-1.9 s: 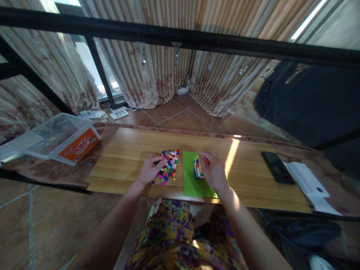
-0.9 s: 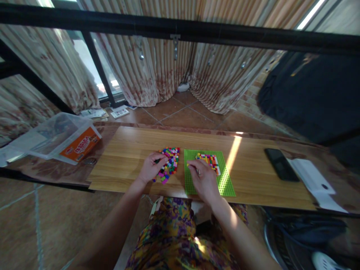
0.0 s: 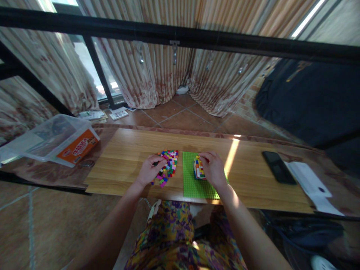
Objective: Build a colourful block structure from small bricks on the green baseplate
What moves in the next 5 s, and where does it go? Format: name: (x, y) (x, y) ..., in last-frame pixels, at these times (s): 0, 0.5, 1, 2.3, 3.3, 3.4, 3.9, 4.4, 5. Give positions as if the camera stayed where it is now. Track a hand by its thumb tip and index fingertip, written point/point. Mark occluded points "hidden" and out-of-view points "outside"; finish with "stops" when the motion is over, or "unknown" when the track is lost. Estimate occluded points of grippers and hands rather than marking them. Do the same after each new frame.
small pink brick: hidden hidden hidden (179, 173) (204, 157) (202, 157) (202, 157) (199, 158) (199, 158)
left hand: (166, 162)/(167, 164) (166, 162)/(167, 164) (166, 161)/(167, 164) (166, 162)/(167, 165) (166, 162)/(167, 164) (166, 162)/(167, 164) (166, 162)/(167, 164) (166, 162)/(167, 164) (159, 156)/(165, 162)
right hand: (202, 156)/(197, 156) (201, 156)/(196, 158) (202, 157)/(198, 155) (182, 174)/(178, 174) (206, 155)/(202, 156) (205, 156)/(201, 156) (204, 156)/(201, 158) (205, 157)/(203, 155) (162, 180)/(160, 178)

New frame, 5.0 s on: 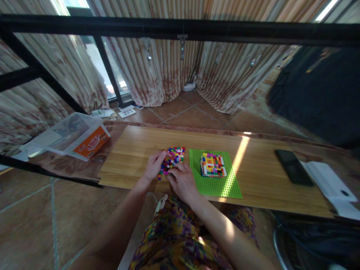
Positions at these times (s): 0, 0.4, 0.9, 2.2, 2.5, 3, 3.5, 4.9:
small magenta brick: hidden hidden hidden (224, 156) (220, 155) (214, 154) (214, 154) hidden
left hand: (166, 152)/(171, 158) (161, 150)/(169, 157) (155, 148)/(164, 148) (161, 149)/(166, 150) (161, 149)/(167, 150) (162, 149)/(166, 150) stops
right hand: (169, 175)/(167, 174) (165, 174)/(166, 171) (167, 174)/(166, 174) (226, 156)/(222, 155) (225, 154)/(219, 154) (218, 153)/(212, 155) (217, 155)/(213, 155) (175, 178)/(173, 180)

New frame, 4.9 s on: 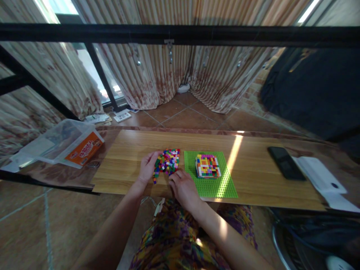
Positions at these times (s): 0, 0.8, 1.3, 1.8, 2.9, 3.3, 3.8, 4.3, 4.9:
small lime green brick: (170, 178) (220, 154) (213, 153) (213, 153) hidden hidden hidden hidden hidden
left hand: (158, 153)/(162, 154) (159, 154)/(163, 154) (159, 153)/(163, 154) (159, 154)/(163, 154) (167, 158)/(169, 157) (152, 163)/(151, 159) (154, 180)/(154, 178) (169, 172)/(169, 172) (167, 171)/(172, 168)
right hand: (170, 181)/(169, 182) (221, 156)/(218, 155) (216, 155)/(212, 155) (215, 155)/(211, 156) (244, 166)/(242, 163) stops

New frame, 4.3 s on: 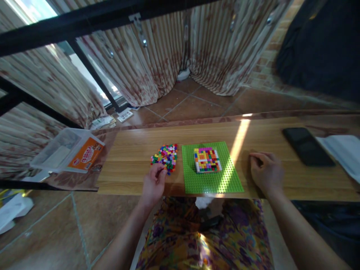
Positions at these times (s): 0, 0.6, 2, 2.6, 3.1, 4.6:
left hand: (165, 171)/(166, 170) (164, 169)/(170, 166) (193, 151)/(195, 147) (196, 151)/(198, 146) (200, 152)/(201, 147) (165, 155)/(166, 154)

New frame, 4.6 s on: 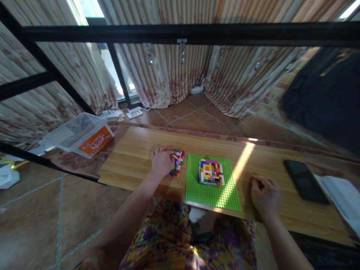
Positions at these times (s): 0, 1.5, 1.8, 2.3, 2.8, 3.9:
small pink brick: hidden (174, 154) (178, 154) (199, 159) (214, 163) (210, 161)
left hand: (171, 158)/(172, 157) (173, 154)/(176, 154) (175, 156)/(180, 154) (197, 158)/(201, 157) (211, 162)/(217, 160) (205, 163)/(209, 160)

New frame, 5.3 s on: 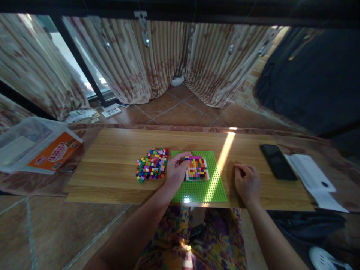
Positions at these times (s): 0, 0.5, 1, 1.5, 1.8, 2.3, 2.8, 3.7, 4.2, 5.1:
small purple brick: hidden hidden hidden (162, 174) (161, 176) (194, 161) (191, 158) (193, 157) (191, 155) hidden
left hand: (190, 162)/(191, 155) (184, 165)/(181, 154) (136, 178)/(139, 169) (139, 178)/(142, 172) stops
right hand: (237, 168)/(234, 167) (237, 169)/(235, 167) (173, 180)/(167, 179) (165, 177)/(161, 173) (164, 177)/(159, 177) (198, 162)/(192, 161) (194, 158)/(187, 155) (195, 157)/(192, 151) (193, 157)/(191, 152) (185, 166)/(181, 161)

